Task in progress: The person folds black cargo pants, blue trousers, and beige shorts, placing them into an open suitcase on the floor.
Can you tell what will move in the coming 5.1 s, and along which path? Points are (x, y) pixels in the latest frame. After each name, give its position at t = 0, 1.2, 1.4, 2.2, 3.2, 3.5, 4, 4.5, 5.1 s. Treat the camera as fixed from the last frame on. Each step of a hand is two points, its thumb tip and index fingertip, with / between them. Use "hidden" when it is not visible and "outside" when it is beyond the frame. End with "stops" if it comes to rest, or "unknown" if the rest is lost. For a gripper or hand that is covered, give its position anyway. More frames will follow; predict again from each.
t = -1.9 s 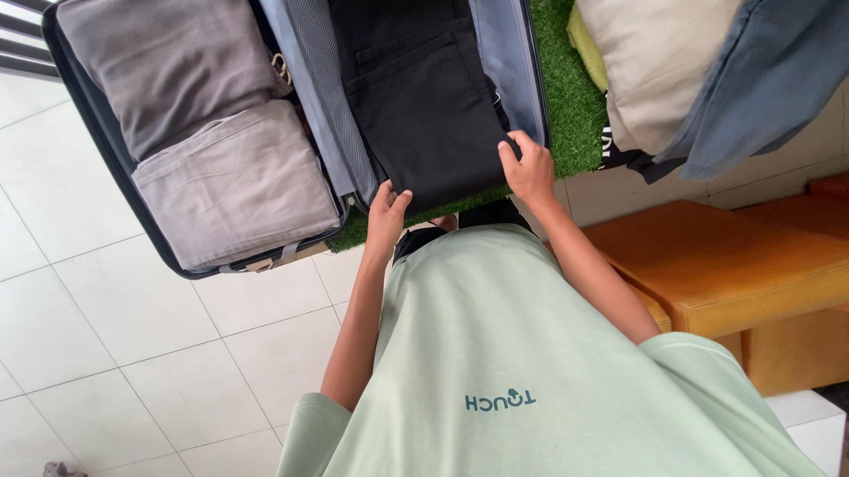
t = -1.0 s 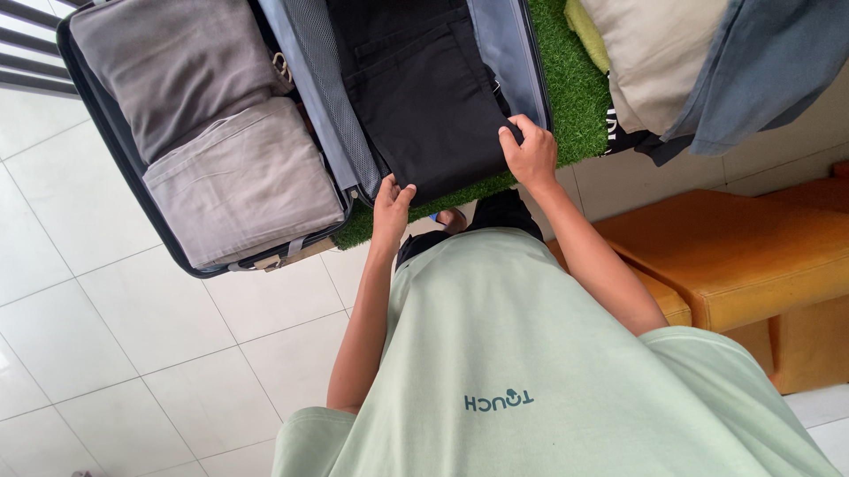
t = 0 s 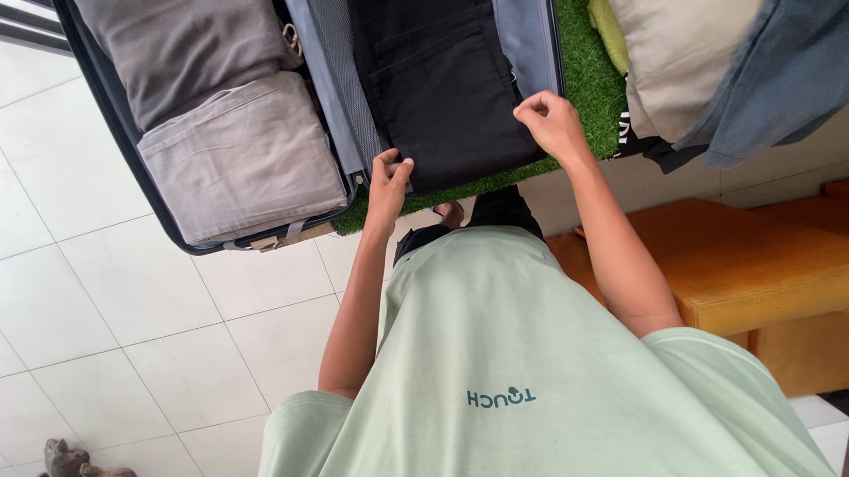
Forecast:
black cargo pants: (438, 77) (443, 60) (441, 62) (447, 71) (444, 69) (450, 65) (443, 65) (448, 75) (446, 72)
left hand: (407, 162)/(395, 152) (406, 102)/(390, 106) (403, 83)/(396, 93) (429, 144)/(427, 145) (422, 147)/(406, 150) (428, 151)/(415, 152) (424, 143)/(427, 150) (433, 163)/(402, 139) (425, 170)/(412, 146)
right hand: (519, 111)/(524, 111) (484, 46)/(492, 47) (488, 35)/(497, 38) (510, 118)/(524, 109) (499, 65)/(513, 47) (495, 61)/(503, 56) (503, 75)/(521, 53) (499, 81)/(511, 51) (495, 85)/(495, 67)

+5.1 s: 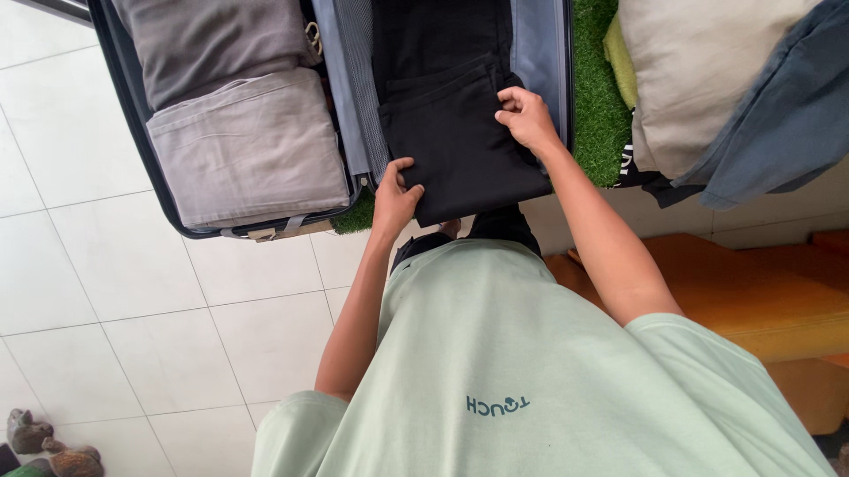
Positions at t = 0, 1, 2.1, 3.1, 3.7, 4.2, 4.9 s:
black cargo pants: (451, 95) (443, 68) (436, 90) (446, 90) (453, 54) (444, 53) (443, 64)
left hand: (421, 189)/(410, 164) (401, 129)/(388, 119) (428, 154)/(428, 143) (445, 180)/(453, 181) (364, 36)/(392, 64) (407, 64)/(368, 53) (390, 86)/(386, 76)
right hand: (497, 113)/(500, 96) (491, 99)/(500, 96) (480, 206)/(462, 193) (501, 192)/(498, 172) outside (502, 57)/(515, 48) (504, 88)/(502, 90)

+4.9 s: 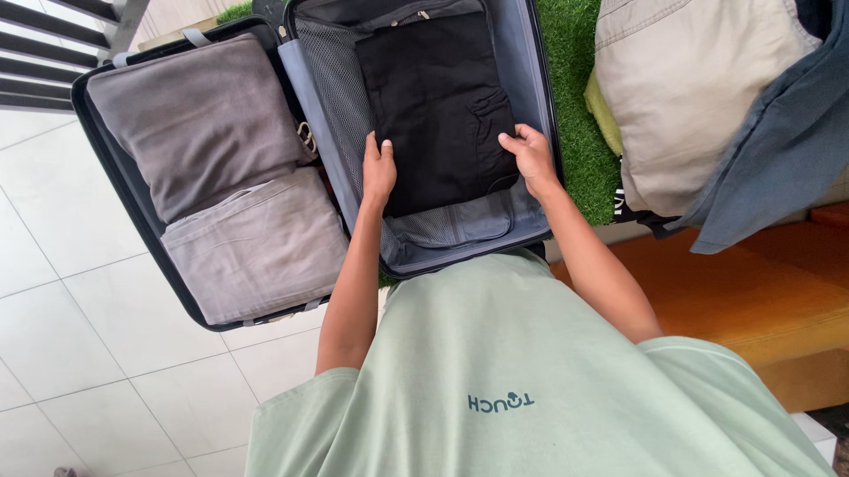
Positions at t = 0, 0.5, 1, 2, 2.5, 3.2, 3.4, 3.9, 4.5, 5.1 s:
black cargo pants: (438, 114) (439, 112) (433, 85) (441, 100) (446, 109) (428, 125) (406, 138) (259, 257) (230, 281) (224, 267)
left hand: (386, 140)/(380, 127) (400, 151)/(368, 125) (413, 122)/(390, 93) (405, 112)/(376, 114) (423, 116)/(382, 109) (434, 138)/(410, 111) (405, 159)/(376, 128) (276, 284)/(247, 256) (274, 310)/(268, 293) (162, 301)/(157, 290)
right hand: (502, 135)/(500, 135) (508, 135)/(518, 116) (467, 114)/(480, 75) (493, 145)/(522, 111) (506, 147)/(523, 116) (518, 167)/(492, 174) (497, 170)/(454, 192) (381, 198)/(363, 194) (296, 235)/(297, 202) (299, 222)/(305, 200)

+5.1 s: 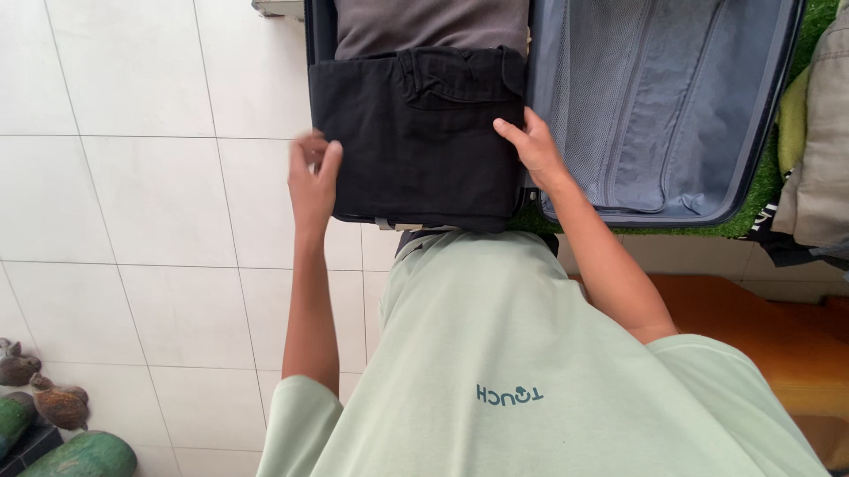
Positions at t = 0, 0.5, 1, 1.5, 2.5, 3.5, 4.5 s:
black cargo pants: (418, 136) (415, 137) (411, 117) (405, 119) (412, 124) (438, 154) (438, 154)
left hand: (340, 149)/(326, 139) (352, 137)/(311, 121) (365, 110)/(337, 70) (360, 104)/(334, 65) (345, 131)/(314, 89) (653, 180)/(662, 166) (741, 194)/(738, 183)
right hand: (496, 123)/(497, 106) (502, 127)/(510, 112) (461, 112)/(489, 72) (458, 114)/(484, 73) (477, 154)/(496, 115) (793, 191)/(829, 182) outside

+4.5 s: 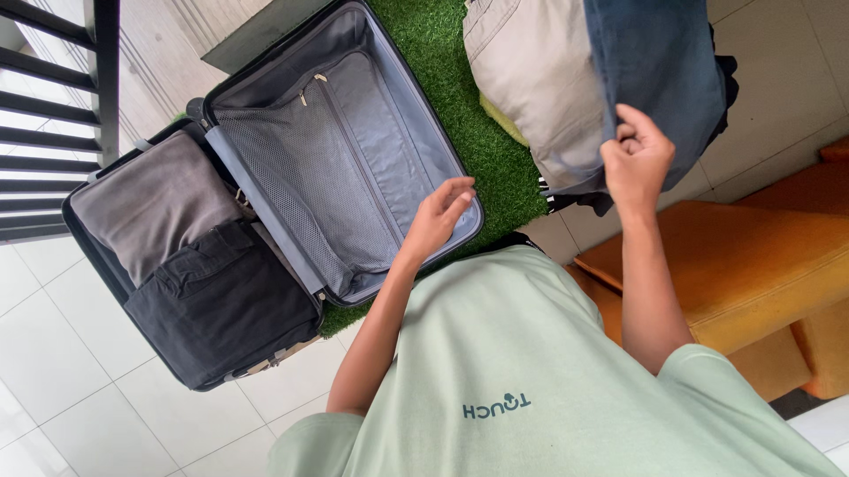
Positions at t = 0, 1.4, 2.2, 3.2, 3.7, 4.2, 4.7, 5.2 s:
blue shorts: (659, 86) (507, 160) (422, 213) (431, 212) (373, 138) (205, 368) (436, 300) (551, 185)
left hand: (467, 196)/(470, 182) (524, 249)/(534, 211) (434, 236)/(441, 223) (255, 263)/(251, 237) unknown
right hand: (610, 145)/(616, 107) (596, 186)/(550, 171) (470, 261)/(453, 202) (597, 104)/(563, 91) (616, 2)/outside (472, 314)/(452, 236) (490, 313)/(466, 269) (677, 209)/(723, 89)

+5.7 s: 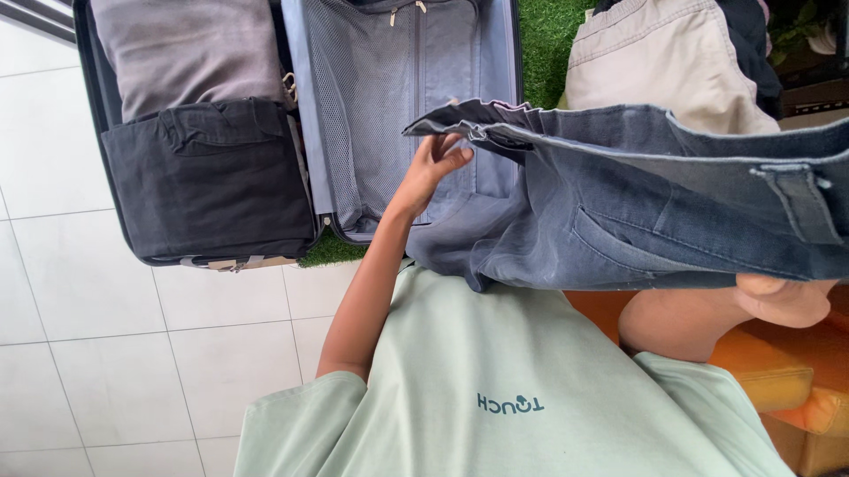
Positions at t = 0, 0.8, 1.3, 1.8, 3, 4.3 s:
blue shorts: (610, 199) (438, 115) (440, 110) (436, 115) (437, 126) (438, 155)
left hand: (466, 154)/(455, 124) (231, 30)/(228, 37) (367, 169)/(342, 152) (365, 173)/(367, 169) (323, 225)/(332, 239) (359, 227)/(366, 226)
right hand: (779, 249)/(806, 196) (618, 31)/(614, 19) (559, 152)/(557, 149) (530, 182)/(525, 192) (532, 191)/(521, 198) (455, 240)/(435, 255)

